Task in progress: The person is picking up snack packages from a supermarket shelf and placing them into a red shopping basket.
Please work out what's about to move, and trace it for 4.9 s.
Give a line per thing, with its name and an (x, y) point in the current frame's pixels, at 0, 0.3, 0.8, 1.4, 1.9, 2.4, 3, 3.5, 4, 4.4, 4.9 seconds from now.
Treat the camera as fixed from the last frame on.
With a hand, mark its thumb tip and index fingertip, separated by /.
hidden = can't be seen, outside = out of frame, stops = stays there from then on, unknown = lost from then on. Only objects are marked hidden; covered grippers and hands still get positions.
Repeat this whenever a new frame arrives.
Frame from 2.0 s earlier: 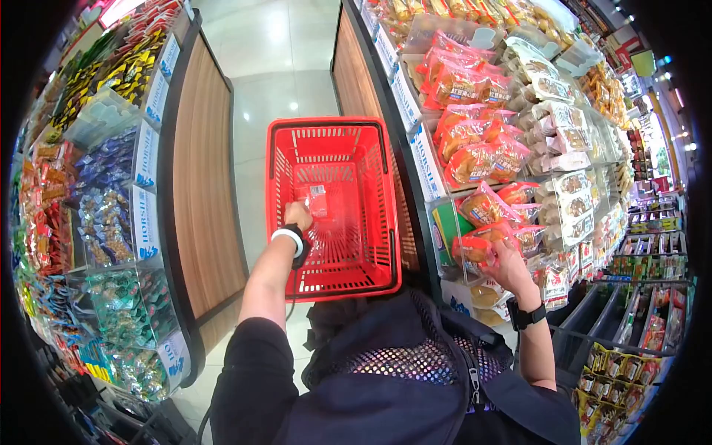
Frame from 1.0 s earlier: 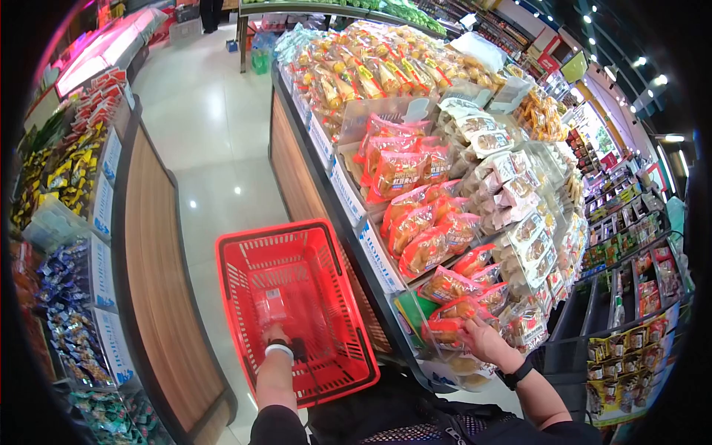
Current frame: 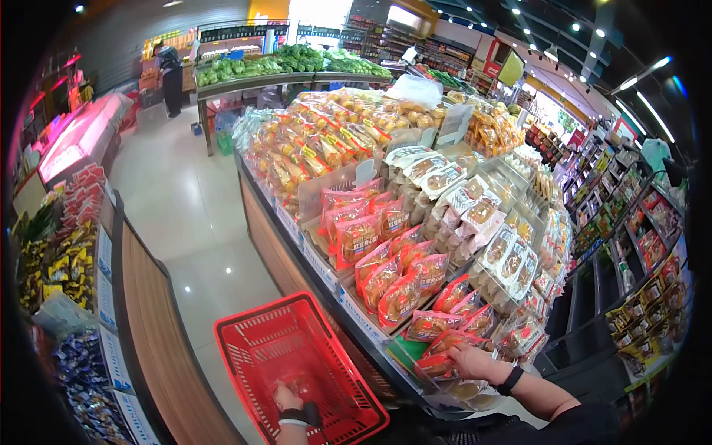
red-edged cake packet: (291, 386) (293, 397) (299, 397) (293, 401) (280, 383) (285, 378) (281, 387) hidden hidden hidden (295, 415)
red-edged cake packet: (436, 364) (438, 363) (438, 363) (439, 363) (437, 364) (437, 363) (439, 362) (442, 362) (454, 351) (411, 405) (373, 423)
left hand: (279, 379)/(281, 379) (285, 394)/(291, 396) (301, 403)/(295, 403) (291, 399)/(288, 398) (289, 395)/(270, 382) (294, 380)/(274, 368) (296, 380)/(285, 375) (316, 386)/(309, 379) (299, 427)/(292, 421) (332, 390)/(328, 385) (362, 432)/(360, 426)
right hand: (453, 361)/(452, 354) (451, 362)/(453, 355) (454, 363)/(451, 355) (451, 362)/(451, 355) (449, 364)/(451, 355) (455, 363)/(453, 356) (455, 365)/(454, 355) (457, 363)/(456, 353) (465, 351)/(465, 342) (419, 400)/(417, 386) (387, 418)/(382, 414)

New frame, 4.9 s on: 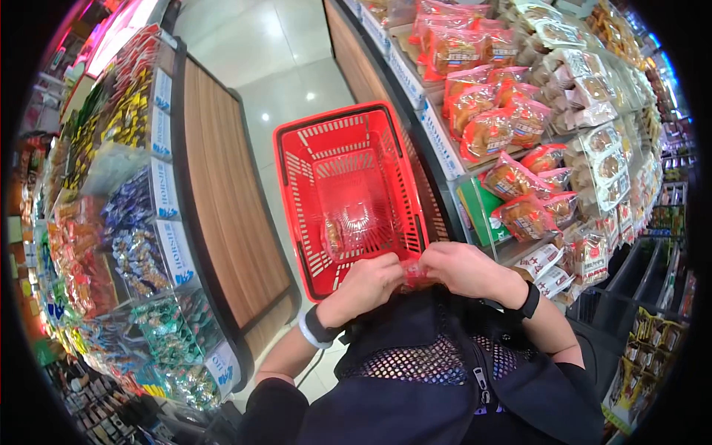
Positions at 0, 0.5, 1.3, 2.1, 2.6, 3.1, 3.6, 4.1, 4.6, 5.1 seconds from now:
red-edged cake packet: (415, 273) (354, 220) (361, 237) (370, 230) (362, 234) (354, 238) (347, 242) stops
red-edged cake packet: (525, 217) (525, 217) (522, 218) (514, 215) (481, 222) (402, 212) (361, 226) (366, 232) stops
left hand: (399, 280)/(399, 271) (346, 225)/(341, 225) (362, 234)/(361, 219) (375, 237)/(373, 223) (411, 226)/(409, 211) (395, 221)/(388, 222) (364, 231)/(360, 233) (371, 259)/(364, 251) (366, 272)/(363, 268) (361, 350)/(367, 335)
right hand: (433, 272)/(429, 265) (460, 269)/(461, 262) (547, 222)/(552, 209) (543, 215)/(543, 212) (541, 224)/(543, 220) (437, 220)/(438, 212) (478, 304)/(475, 299) (470, 302)/(465, 295) (462, 301)/(456, 295) (482, 326)/(450, 334)

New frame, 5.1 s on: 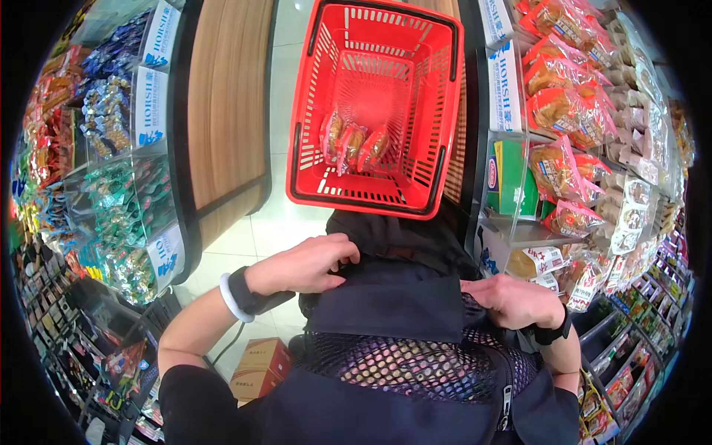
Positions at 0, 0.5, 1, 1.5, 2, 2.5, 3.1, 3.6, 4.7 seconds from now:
left hand: (338, 281)/(352, 264) (341, 270)/(342, 256) (380, 276)/(372, 270) (388, 269)/(389, 254) (355, 286)/(376, 242) (339, 283)/(345, 243) (318, 329)/(322, 311) (326, 320)/(330, 300) (436, 208)/(451, 191)
right hand: (491, 308)/(456, 303) (440, 271)/(435, 249) (466, 270)/(455, 254) (480, 297)/(477, 281) (487, 309)/(487, 293) (481, 291)/(480, 284) (445, 210)/(444, 208) (408, 243)/(405, 228) (569, 187)/(575, 182)

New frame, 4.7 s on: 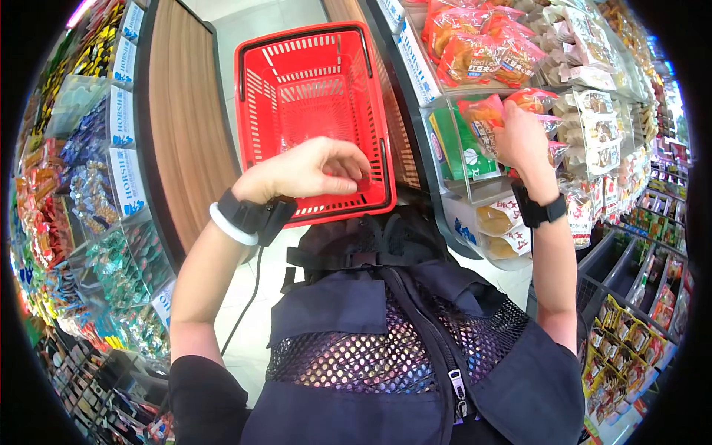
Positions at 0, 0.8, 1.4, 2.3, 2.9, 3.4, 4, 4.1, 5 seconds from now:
red-edged cake packet: (485, 123) (384, 152) (341, 146) (349, 160) stops
left hand: (355, 187)/(368, 168) (370, 130)/(375, 123) (323, 132)/(326, 128) (340, 180)/(340, 180) (296, 235)/(301, 222) (295, 275)/(298, 270) (296, 272)/(294, 272) (296, 273)/(294, 274) (302, 258)/(302, 256)
right hand: (504, 122)/(508, 115) (406, 171)/(412, 140) (449, 198)/(455, 172) (393, 256)/(365, 225) (371, 286)/(363, 285) (330, 291)/(271, 284) (327, 246)/(319, 227) (327, 257)/(321, 234) (450, 249)/(446, 245)

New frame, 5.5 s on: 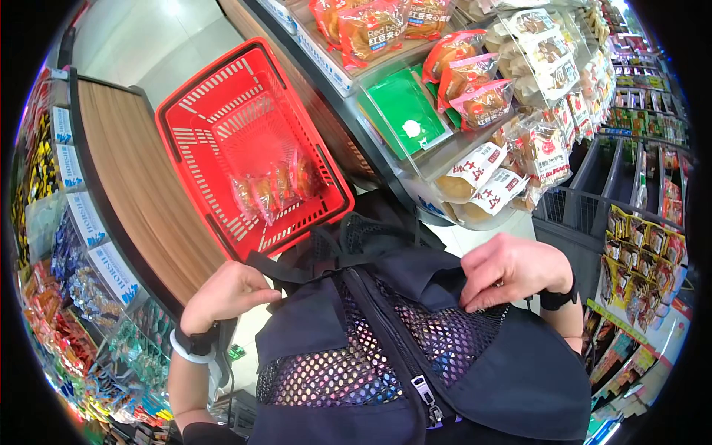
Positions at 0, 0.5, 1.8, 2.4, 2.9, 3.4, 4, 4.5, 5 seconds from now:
red-edged cake packet: (482, 106) (482, 106) (474, 115) (267, 143) (226, 151) (229, 156) (250, 156) stops
left hand: (277, 295)/(270, 294) (278, 263)/(271, 262) (237, 194)/(238, 194) (252, 167)/(236, 141) (224, 153)/(217, 157) (234, 165)/(229, 167) (269, 289)/(260, 285) (294, 300)/(291, 278) (297, 298)/(289, 278)
right hand: (474, 314)/(473, 301) (454, 273)/(456, 248) (475, 87)/(473, 89) (258, 122)/(234, 117) (316, 351)/(288, 347) (298, 291)/(307, 295) (292, 235)/(278, 238) (301, 255)/(303, 249) (317, 251)/(314, 247)

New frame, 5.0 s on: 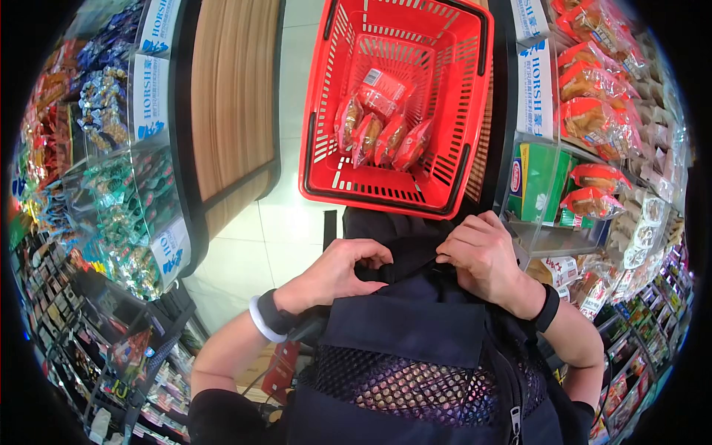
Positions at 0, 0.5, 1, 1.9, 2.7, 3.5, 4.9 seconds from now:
left hand: (382, 283)/(388, 258) (383, 287)/(391, 262) (385, 288)/(396, 263) (381, 285)/(379, 263) (344, 220)/(345, 210) (421, 248)/(432, 227) (423, 256)/(424, 249)
right hand: (445, 257)/(451, 255) (450, 269)/(451, 262) (481, 267)/(467, 250) (447, 294)/(448, 271) (510, 244)/(509, 241) (457, 261)/(460, 246) (463, 281)/(469, 258)

